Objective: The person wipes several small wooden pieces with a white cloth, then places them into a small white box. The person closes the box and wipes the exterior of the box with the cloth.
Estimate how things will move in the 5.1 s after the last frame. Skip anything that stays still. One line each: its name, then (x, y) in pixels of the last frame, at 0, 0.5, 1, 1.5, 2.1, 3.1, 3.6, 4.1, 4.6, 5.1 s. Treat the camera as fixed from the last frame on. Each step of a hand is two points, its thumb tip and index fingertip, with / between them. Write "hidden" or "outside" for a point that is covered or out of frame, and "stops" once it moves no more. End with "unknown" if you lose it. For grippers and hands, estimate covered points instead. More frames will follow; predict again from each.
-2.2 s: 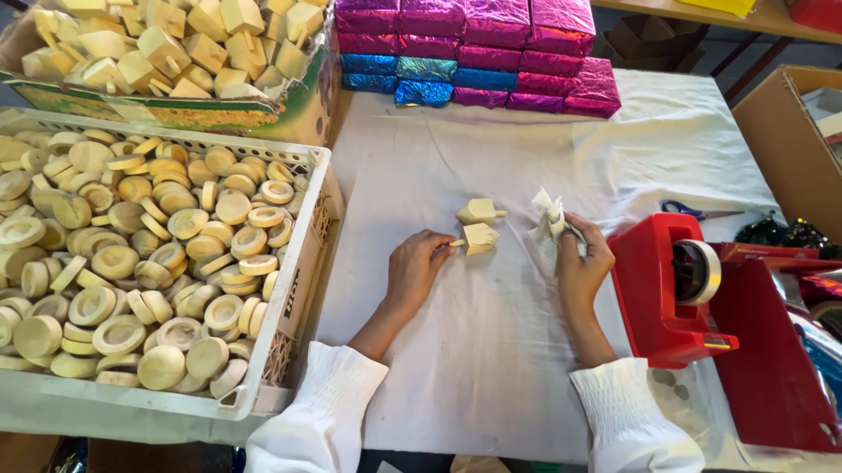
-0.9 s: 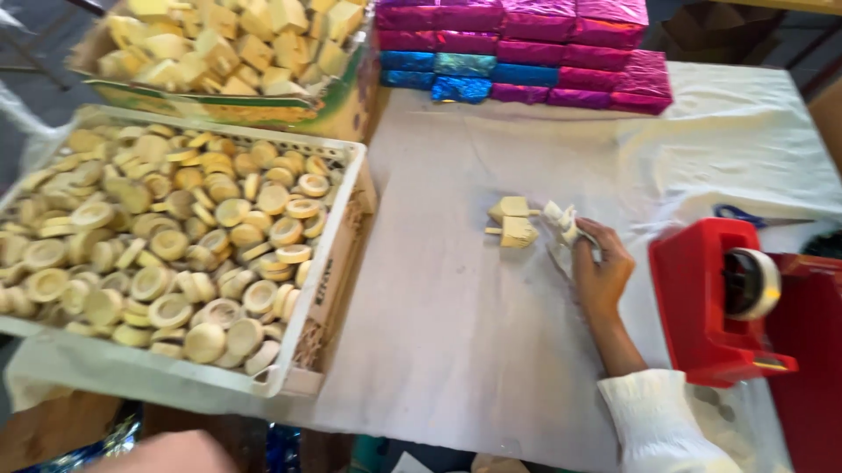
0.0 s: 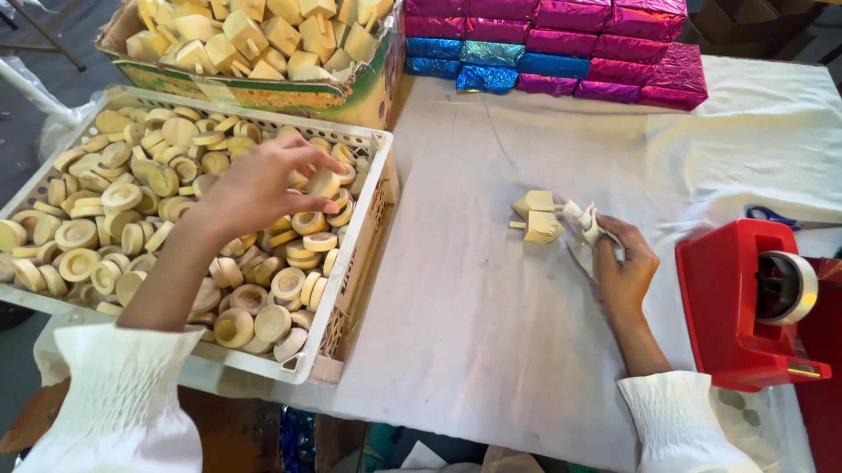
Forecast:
white cloth: (583, 226) (582, 225) (578, 227) (577, 229) (578, 231) (606, 222) (585, 235) (587, 229) (561, 239) (587, 240)
small wooden disc: hidden hidden (249, 199) (262, 155) (289, 143) (570, 211) (569, 232) (563, 232) (555, 241) (565, 236)
small wooden disc: (324, 185) (293, 180) hidden hidden hidden (534, 313) stops
left hand: (333, 205)/(337, 169) (308, 216)/(307, 182) (264, 218)/(259, 185) (284, 176)/(259, 150) (304, 167)/(281, 127) (595, 223)/(585, 190) (580, 254)/(586, 199) (567, 247)/(556, 214) (562, 254)/(559, 224) (565, 251)/(555, 208)
right hand: (608, 238)/(602, 218) (606, 238)/(600, 219) (604, 240)/(598, 220) (602, 241)/(596, 221) (603, 240)/(596, 220) (632, 225)/(623, 206) (576, 234)/(580, 217) (599, 222)/(591, 213) (557, 241)/(559, 220) (581, 230)/(579, 218)

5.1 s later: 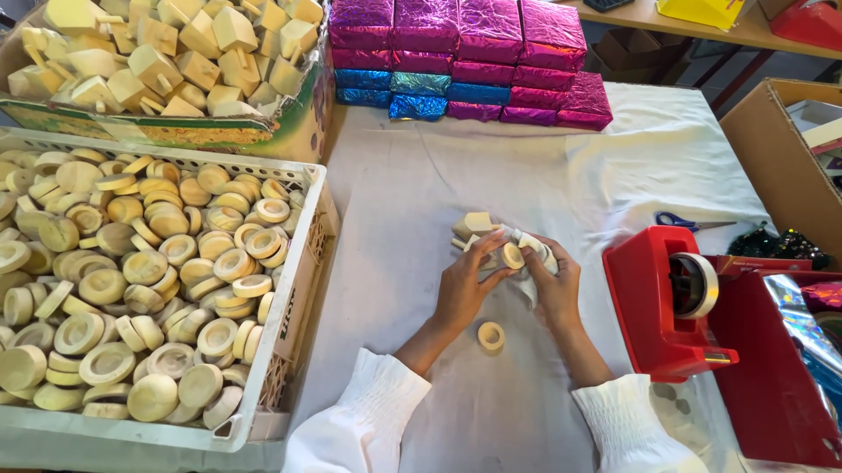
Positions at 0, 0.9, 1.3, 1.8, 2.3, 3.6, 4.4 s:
white cloth: (531, 258) (509, 268) (529, 269) (511, 261) (517, 265) (526, 266) (547, 260)
small wooden disc: (512, 256) (494, 262) (512, 262) (499, 264) (502, 263) (501, 253) (476, 238)
left hand: (513, 271)/(500, 230) (497, 268)/(489, 247) (513, 276)/(507, 248) (510, 278)/(497, 261) (508, 279)/(498, 257) (507, 269)/(496, 238) (489, 367)/(510, 322)
right hand: (525, 248)/(522, 237) (496, 271)/(505, 254) (519, 256)/(521, 257) (509, 259)/(505, 238) (505, 265)/(510, 247) (526, 248)/(523, 239) (560, 240)/(562, 232)

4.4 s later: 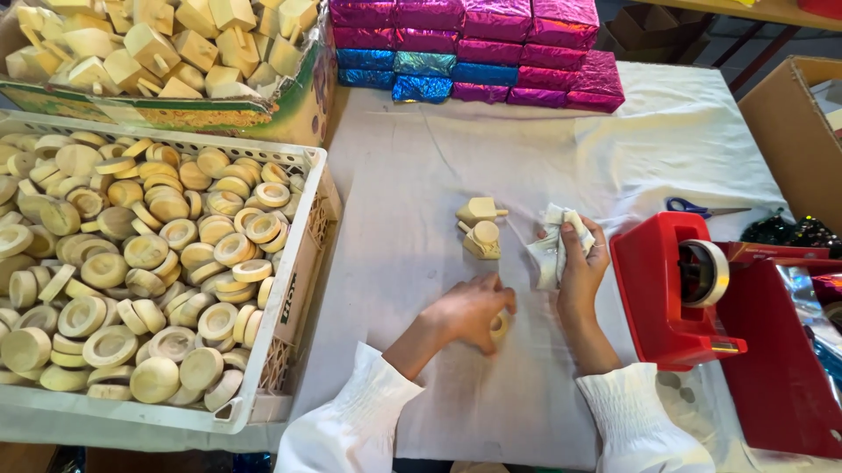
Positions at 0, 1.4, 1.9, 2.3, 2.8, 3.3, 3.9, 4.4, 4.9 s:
white cloth: (555, 244) (532, 257) (516, 258) (532, 259) (534, 264) (513, 245) (541, 252) (540, 249) (550, 254)
small wooden disc: (497, 322) (515, 250) (507, 240) (511, 240) (516, 233) (503, 237) (525, 245) (522, 247) (529, 239)
left hand: (494, 351)/(515, 307) (526, 266)/(501, 236) (510, 253)/(507, 224) (520, 256)/(511, 224) (522, 255)/(513, 220) (516, 254)/(505, 221) (525, 262)/(526, 226) (524, 264)/(525, 229) (529, 253)/(520, 224)
right hand: (569, 224)/(572, 216) (525, 237)/(512, 235) (503, 251)/(510, 226) (525, 238)/(519, 234) (535, 234)/(524, 237) (537, 240)/(526, 221) (538, 231)/(533, 222) (530, 232)/(535, 230) (555, 227)/(553, 213)

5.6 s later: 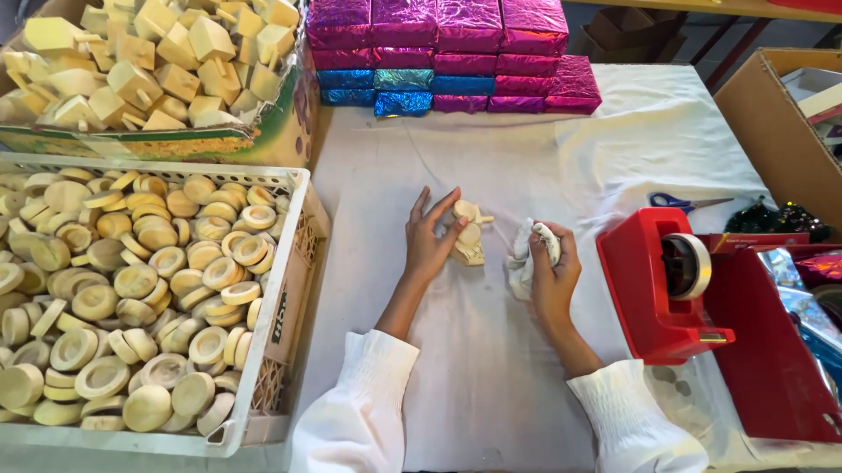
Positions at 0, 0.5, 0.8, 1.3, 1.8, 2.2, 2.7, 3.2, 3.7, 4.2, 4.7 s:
white cloth: (531, 256) (530, 255) (527, 220) (527, 245) (513, 263) (489, 268) (481, 275) (500, 296) (502, 305) (494, 301) (503, 299)
left hand: (468, 218)/(457, 193) (447, 210)/(462, 201) (607, 301)/(611, 283) outside/(496, 465) (484, 290)/(456, 249) (473, 267)/(468, 263) (478, 276)/(478, 253) (486, 295)/(486, 282) (486, 308)/(484, 295) (480, 304)/(479, 290) (487, 303)/(488, 288)
right hand: (536, 236)/(538, 228) (535, 236)/(538, 226) (536, 236)/(542, 224) (529, 245)/(543, 228) (527, 246)/(510, 233) (497, 280)/(495, 249) (494, 289)/(484, 267) outside outside outside outside

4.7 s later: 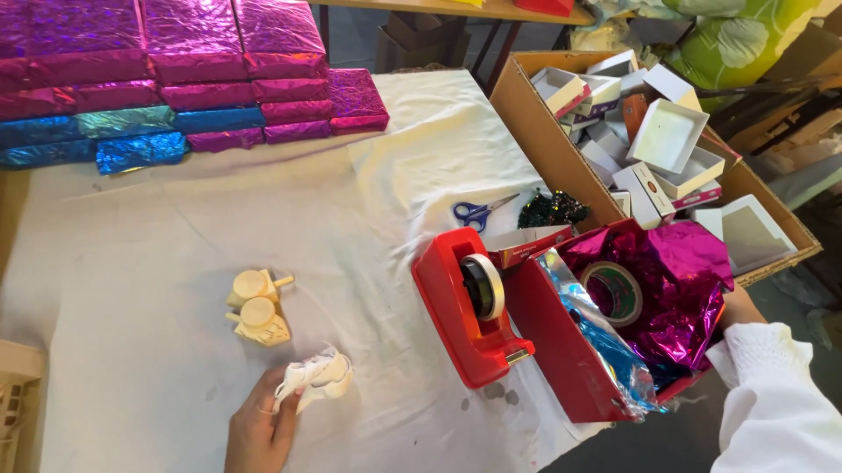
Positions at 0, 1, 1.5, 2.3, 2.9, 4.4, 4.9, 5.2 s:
white cloth: (316, 376) (317, 381) (265, 364) (257, 379) (245, 376) (278, 355) (286, 361) (284, 352)
small white box tray: hidden (730, 237) (542, 232) (372, 336) stops
left hand: (296, 387)/(294, 369) (298, 395)/(298, 372) (261, 376)/(259, 359) (244, 390)/(236, 371) (236, 387)/(228, 372) (264, 361)/(264, 348) stops
right hand: (689, 299)/(691, 281) (709, 228)/(716, 214) (622, 191)/(591, 204) (698, 252)/(706, 228) (637, 236)/(645, 216) unknown

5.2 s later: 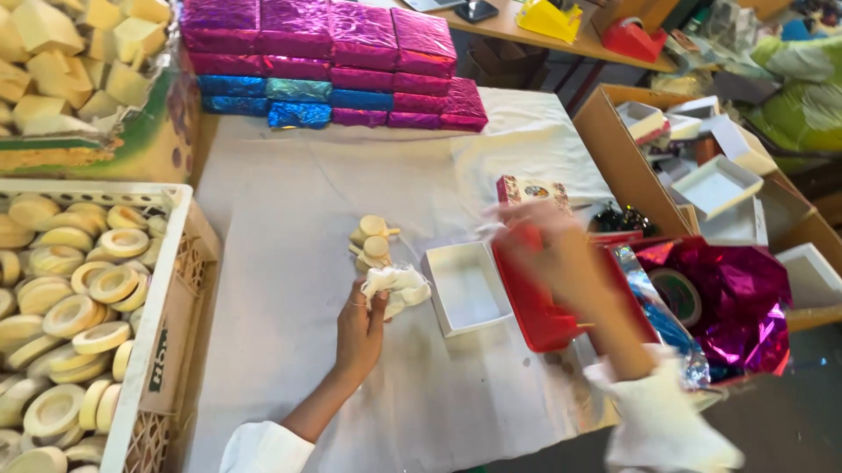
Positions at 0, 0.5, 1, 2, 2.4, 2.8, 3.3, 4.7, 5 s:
white cloth: (397, 288) (400, 286) (404, 292) (400, 277) (492, 224) (471, 232) (427, 280) (444, 269) (430, 270)
small white box tray: (467, 286) (467, 286) (467, 286) (467, 286) (467, 286) (453, 285) (450, 276) (437, 293) (437, 289)
red and white cardboard box piece: (616, 238) (598, 245) outside hidden hidden hidden hidden hidden hidden
left hand: (384, 292)/(383, 280) (388, 289)/(387, 277) (394, 291)/(393, 281) (396, 300)/(369, 277) (470, 345)/(465, 308) (437, 309)/(421, 276) (448, 336)/(406, 272) (441, 343)/(408, 278) (441, 342)/(411, 277)
right hand: (500, 238)/(506, 213) (604, 247)/(591, 225) (797, 201)/(802, 192) (416, 281)/(409, 251) (496, 226)/(508, 214) (479, 240)/(491, 220) (431, 290)/(420, 276) (459, 276)/(447, 266) (442, 282)/(433, 268)

